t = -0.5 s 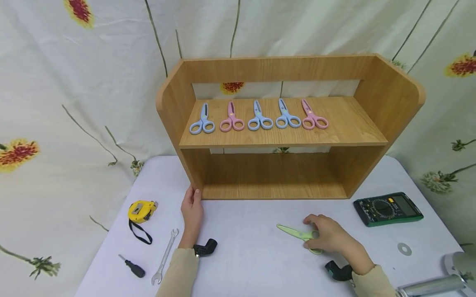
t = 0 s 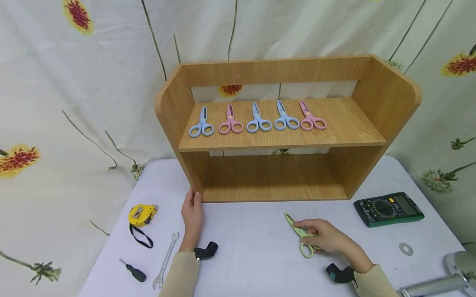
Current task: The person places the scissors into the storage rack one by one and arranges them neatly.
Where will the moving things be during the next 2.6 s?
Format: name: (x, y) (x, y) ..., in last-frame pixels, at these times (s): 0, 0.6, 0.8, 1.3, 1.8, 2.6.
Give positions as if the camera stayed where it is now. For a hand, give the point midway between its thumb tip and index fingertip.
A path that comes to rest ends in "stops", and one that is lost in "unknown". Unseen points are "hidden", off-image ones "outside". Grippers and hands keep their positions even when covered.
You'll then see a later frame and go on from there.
light green scissors: (302, 234) (297, 222) (308, 176) (337, 111) (333, 116) (332, 116)
right hand: (286, 232) (287, 224) (298, 182) (322, 111) (322, 116) (328, 110)

